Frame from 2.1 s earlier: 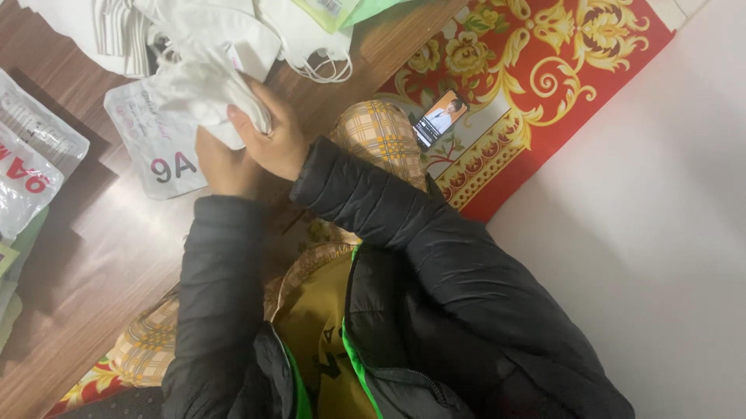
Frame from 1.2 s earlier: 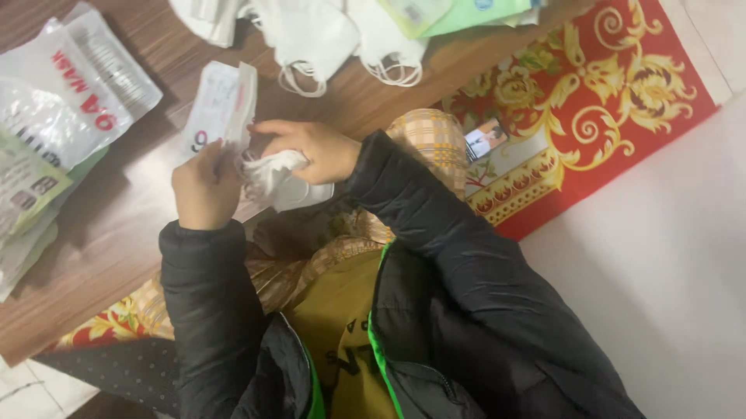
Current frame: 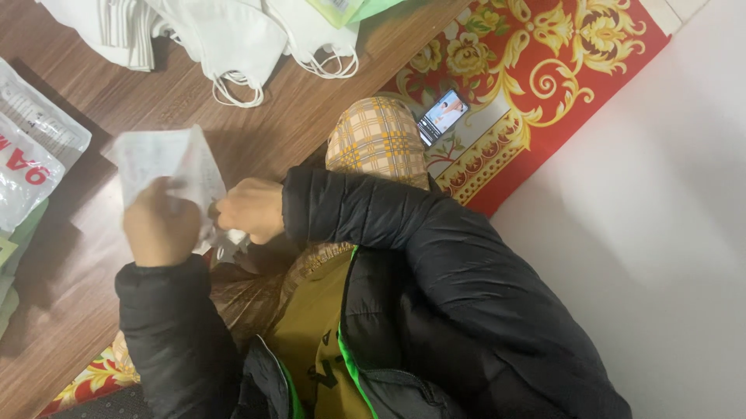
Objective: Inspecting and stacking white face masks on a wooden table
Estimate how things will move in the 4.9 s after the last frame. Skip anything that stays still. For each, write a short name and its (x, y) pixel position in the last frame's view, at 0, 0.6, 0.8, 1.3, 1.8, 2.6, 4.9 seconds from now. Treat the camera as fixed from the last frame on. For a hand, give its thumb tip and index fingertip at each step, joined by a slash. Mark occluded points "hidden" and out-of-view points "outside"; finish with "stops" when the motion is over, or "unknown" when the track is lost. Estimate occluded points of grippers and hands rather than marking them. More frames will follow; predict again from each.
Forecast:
bunch of white face masks: (230, 235) (191, 180) (195, 190) (188, 186) hidden hidden hidden
white 9A mask pouch with purple lettering: (169, 175) (111, 163) (85, 220) (127, 208) (163, 205) outside hidden
left hand: (181, 209)/(180, 185) (178, 187)/(151, 185) (144, 213)/(124, 186) (210, 187)/(200, 169) (272, 201)/(236, 174) outside (30, 199)/(35, 178)
right hand: (252, 225)/(242, 227) (212, 173)/(197, 157) (221, 175)/(195, 152) (208, 181)/(196, 163) (218, 168)/(203, 149) (205, 122)/(199, 115) (217, 64)/(205, 30)

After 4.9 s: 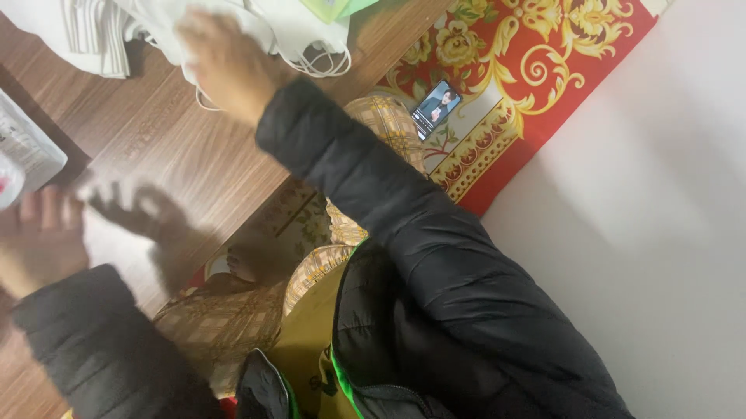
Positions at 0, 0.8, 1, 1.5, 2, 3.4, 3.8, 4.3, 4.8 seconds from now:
white face mask: hidden hidden hidden hidden (186, 23) (160, 189) (127, 190) hidden hidden
white face mask: hidden (206, 107) (199, 106) (193, 111) (193, 111) (208, 120) (165, 159) (173, 191) (142, 193)
left hand: outside/(4, 195) (144, 179)/(136, 164) (146, 182)/(137, 166) (155, 180)/(149, 167) (122, 173)/(114, 157) (107, 193)/(120, 181) (99, 195)/(93, 184) (123, 183)/(127, 167) (113, 190)/(117, 173)
right hand: (192, 68)/(177, 33) (225, 71)/(211, 69) (224, 87)/(205, 68) (191, 75)/(193, 70) (178, 97)/(187, 95) (224, 92)/(212, 72) (172, 116)/(162, 113) (173, 165)/(175, 162) (188, 40)/(177, 22)

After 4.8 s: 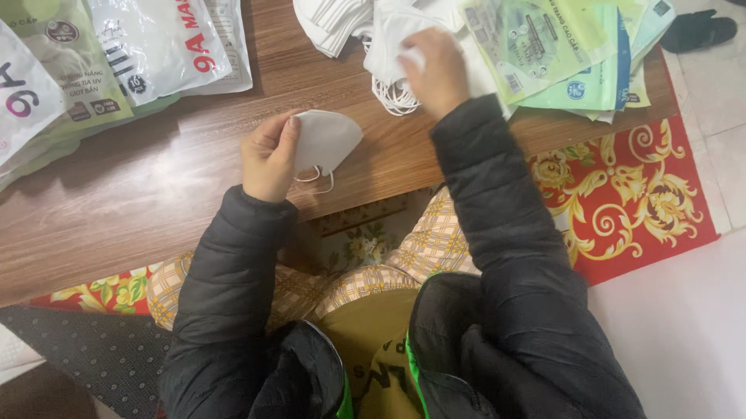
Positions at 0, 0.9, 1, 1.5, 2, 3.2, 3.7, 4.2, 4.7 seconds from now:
white face mask: (325, 140) (302, 133) hidden hidden hidden hidden hidden hidden hidden
white face mask: (397, 47) (361, 114) (342, 135) (327, 139) (317, 137) (312, 134) hidden hidden hidden
white face mask: hidden (401, 38) (401, 38) (401, 38) (385, 35) (364, 64) (319, 142) stops
left hand: (296, 124)/(302, 114) (278, 116)/(283, 109) (279, 116)/(284, 109) (286, 113)/(289, 102) (289, 119)/(292, 108) (284, 117)/(286, 107) (280, 112)/(284, 103) (283, 113)/(289, 104) (298, 118)/(296, 105)
right hand: (400, 61)/(403, 47) (386, 88)/(383, 76) (364, 106)/(363, 94) (344, 112)/(348, 106) (391, 55)/(393, 43) (402, 40)/(396, 26) (330, 108)/(337, 103) stops

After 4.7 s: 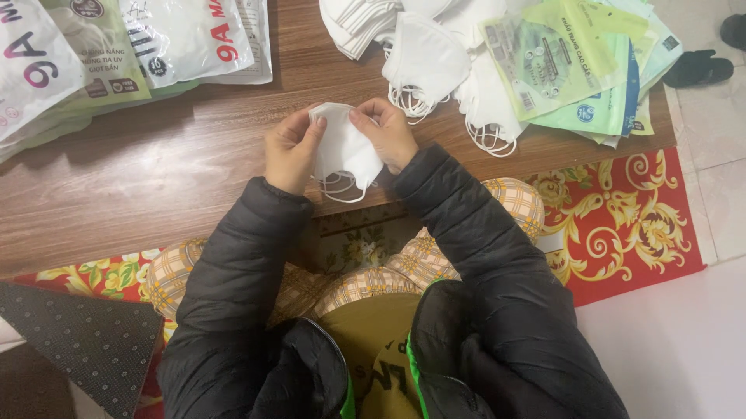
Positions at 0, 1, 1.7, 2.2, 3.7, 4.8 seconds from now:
white face mask: (345, 144) (328, 136) hidden hidden hidden hidden
white face mask: (425, 56) (410, 68) (356, 140) (354, 142) (348, 138) hidden
white face mask: hidden hidden (420, 53) (420, 53) (412, 49) (347, 133)
right hand: (349, 110)/(355, 113) (430, 56)/(433, 47) (364, 116)/(370, 109) (360, 118)/(365, 112) (435, 64)/(443, 30) (355, 107)/(360, 103)

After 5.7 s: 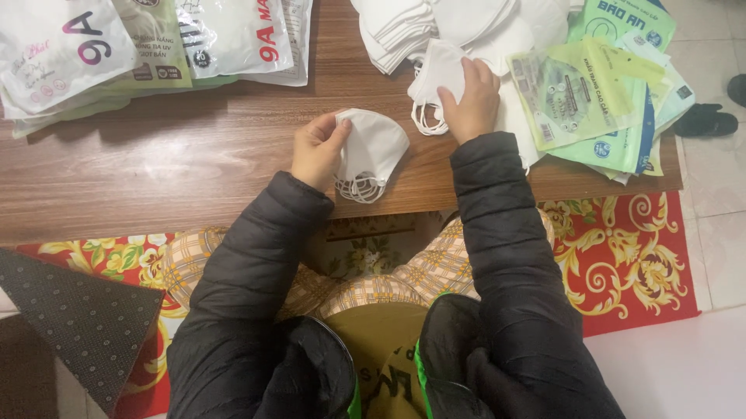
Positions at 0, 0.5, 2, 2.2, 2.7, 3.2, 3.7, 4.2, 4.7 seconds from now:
white face mask: (437, 73) (439, 76) (376, 150) stops
white face mask: hidden hidden (445, 79) (445, 79) (437, 75) (437, 78) (428, 88) (421, 102) (438, 76)
right hand: (442, 90)/(460, 63) (438, 102)/(472, 54) (380, 125)/(385, 118) (379, 126)/(383, 120) (437, 97)/(467, 57) (435, 104)/(469, 54) (444, 98)/(454, 80) (436, 114)/(443, 98) (440, 90)/(446, 76)

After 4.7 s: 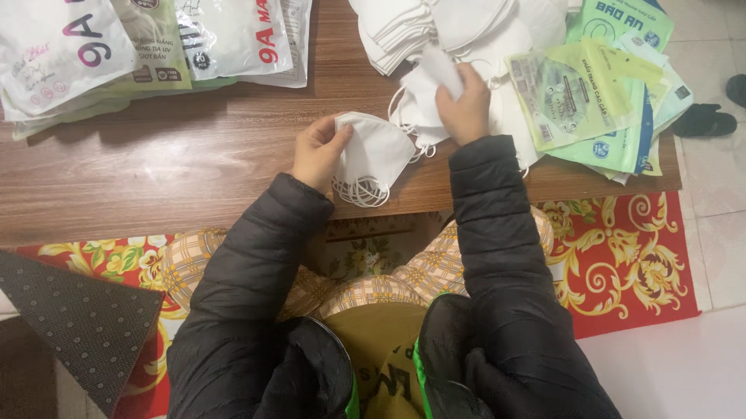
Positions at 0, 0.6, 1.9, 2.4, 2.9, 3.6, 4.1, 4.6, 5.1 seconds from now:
white face mask: (438, 77) (379, 144) (375, 150) (371, 153) hidden hidden hidden hidden hidden
white face mask: hidden (433, 97) (420, 105) (420, 107) (380, 132) (367, 142) (364, 133) (363, 131) hidden
white face mask: hidden hidden hidden hidden (426, 94) (417, 108) (427, 89) (464, 142) (380, 142)
left hand: (353, 129)/(351, 115) (350, 125)/(349, 114) (347, 135)/(353, 110) (341, 137)/(357, 128) (350, 122)/(347, 118) (341, 122)/(342, 121) (333, 118)/(338, 107) (332, 113)/(337, 103) (345, 118)/(351, 108)
right hand: (440, 91)/(447, 77) (385, 127)/(392, 127) (427, 107)/(439, 91) (430, 107)/(442, 93) (388, 121)/(397, 113) (422, 113)/(443, 86) (452, 82)/(456, 73) (430, 95)/(429, 89) (384, 116)/(388, 109)

